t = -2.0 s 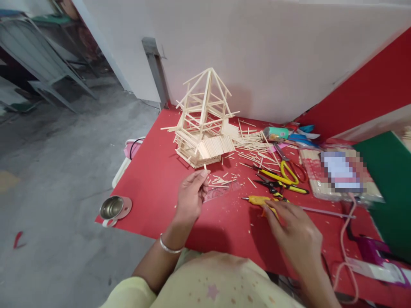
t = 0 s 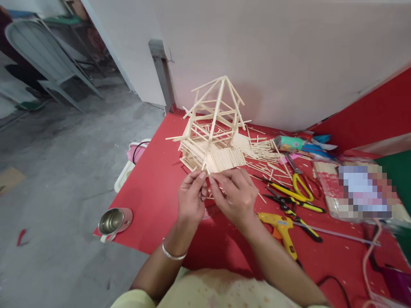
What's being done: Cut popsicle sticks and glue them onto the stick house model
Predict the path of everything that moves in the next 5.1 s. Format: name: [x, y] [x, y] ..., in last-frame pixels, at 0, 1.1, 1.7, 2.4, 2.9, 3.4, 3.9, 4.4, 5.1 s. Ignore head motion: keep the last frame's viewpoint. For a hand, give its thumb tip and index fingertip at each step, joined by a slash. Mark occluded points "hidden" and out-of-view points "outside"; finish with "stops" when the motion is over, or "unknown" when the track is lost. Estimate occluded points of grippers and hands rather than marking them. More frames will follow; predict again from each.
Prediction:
right hand: [214, 182]/[211, 175] [213, 179]/[210, 174] [213, 178]/[212, 170] [214, 179]/[215, 167] [214, 182]/[209, 171] stops

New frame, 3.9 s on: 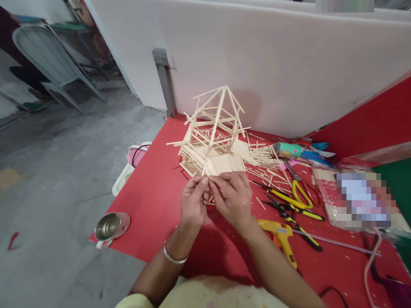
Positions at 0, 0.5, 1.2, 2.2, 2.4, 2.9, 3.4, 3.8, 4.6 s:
right hand: [214, 184]/[210, 176] [212, 184]/[209, 177] [213, 181]/[210, 178] [216, 191]/[209, 177] [216, 191]/[209, 180] [219, 192]/[222, 192] [221, 192]/[212, 177] stops

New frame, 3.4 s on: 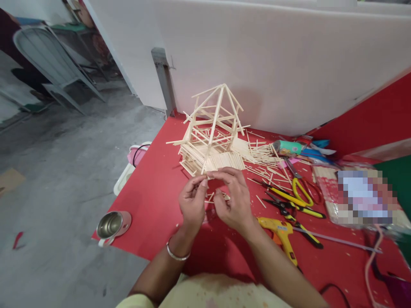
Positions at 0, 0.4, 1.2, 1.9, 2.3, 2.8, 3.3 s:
left hand: [205, 181]/[205, 178] [205, 182]/[205, 178] [204, 183]/[205, 178] [223, 213]/[220, 226] [218, 223]/[217, 229] [164, 254]/[164, 267] [98, 246]/[103, 240]
right hand: [220, 190]/[211, 175] [221, 192]/[211, 176] [219, 191]/[212, 176] [234, 210]/[231, 219] [223, 225]/[218, 227] [215, 232]/[217, 237] [200, 235]/[200, 230]

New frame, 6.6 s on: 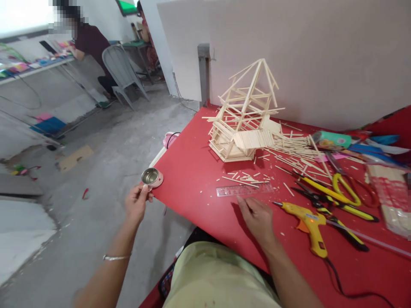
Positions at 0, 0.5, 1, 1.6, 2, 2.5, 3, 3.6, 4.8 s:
yellow hot glue gun: [310, 222] [310, 222] [310, 222] [310, 222] [310, 222] [307, 219] [292, 171] [256, 173] [314, 237]
short wooden stick: hidden hidden hidden hidden [234, 157] [236, 158] [233, 162] [229, 151] [237, 169]
left hand: [147, 185]/[149, 188] [158, 190]/[160, 189] [225, 163]/[224, 162] [257, 187]/[254, 185] [244, 160]/[234, 153] [245, 159]/[241, 155] [243, 161]/[243, 161] [241, 168]/[241, 170] [243, 169]/[243, 172]
right hand: [239, 200]/[245, 214] [245, 200]/[242, 205] [254, 208]/[252, 217] [259, 211]/[250, 198] [265, 216]/[259, 211] [309, 237]/[314, 233] [281, 177]/[283, 179] [254, 185]/[252, 186] [320, 249]/[313, 255]

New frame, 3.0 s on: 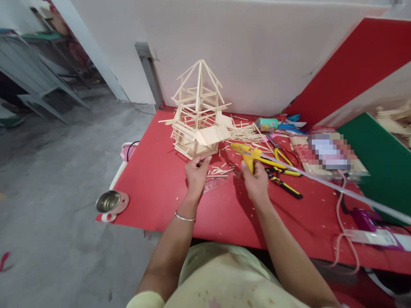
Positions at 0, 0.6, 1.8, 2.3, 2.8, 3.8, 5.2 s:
yellow hot glue gun: [249, 155] [222, 164] [274, 202] stops
clear plastic ruler: [215, 182] [215, 182] [215, 182] [215, 182] [215, 182] [226, 179] [229, 178]
short wooden stick: [202, 159] [195, 150] [207, 165] [187, 152] hidden hidden hidden
left hand: [210, 157]/[210, 156] [210, 163]/[210, 165] [212, 164]/[212, 166] [194, 161]/[193, 154] unknown
right hand: [242, 162]/[244, 164] [223, 177]/[222, 177] [280, 210]/[277, 216] [251, 201]/[247, 197] [235, 199]/[230, 199] [248, 173]/[246, 175] [242, 169]/[239, 169]

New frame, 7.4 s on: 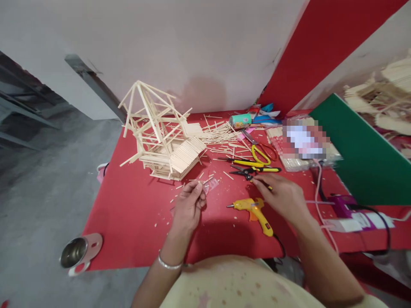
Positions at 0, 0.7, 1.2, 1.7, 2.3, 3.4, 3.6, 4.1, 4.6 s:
black and yellow snips: [250, 174] [251, 176] [252, 176] [252, 174] [221, 191] [219, 189] [223, 185] [227, 183] [229, 181]
thin wooden stick: [203, 184] [201, 183] [203, 183] [204, 182] [202, 186] [204, 184] [209, 180] stops
left hand: [203, 185]/[199, 184] [201, 185]/[200, 184] [201, 185]/[200, 184] [204, 184]/[202, 184] [205, 187]/[205, 186] [208, 183]/[208, 187] [213, 180]/[212, 184] stops
right hand: [257, 182]/[255, 179] [263, 184]/[256, 167] [260, 186]/[254, 165] [260, 184]/[255, 165] [229, 202]/[221, 181] [230, 199]/[220, 182] [233, 194]/[227, 184] [238, 195]/[227, 179] [239, 192]/[229, 179]

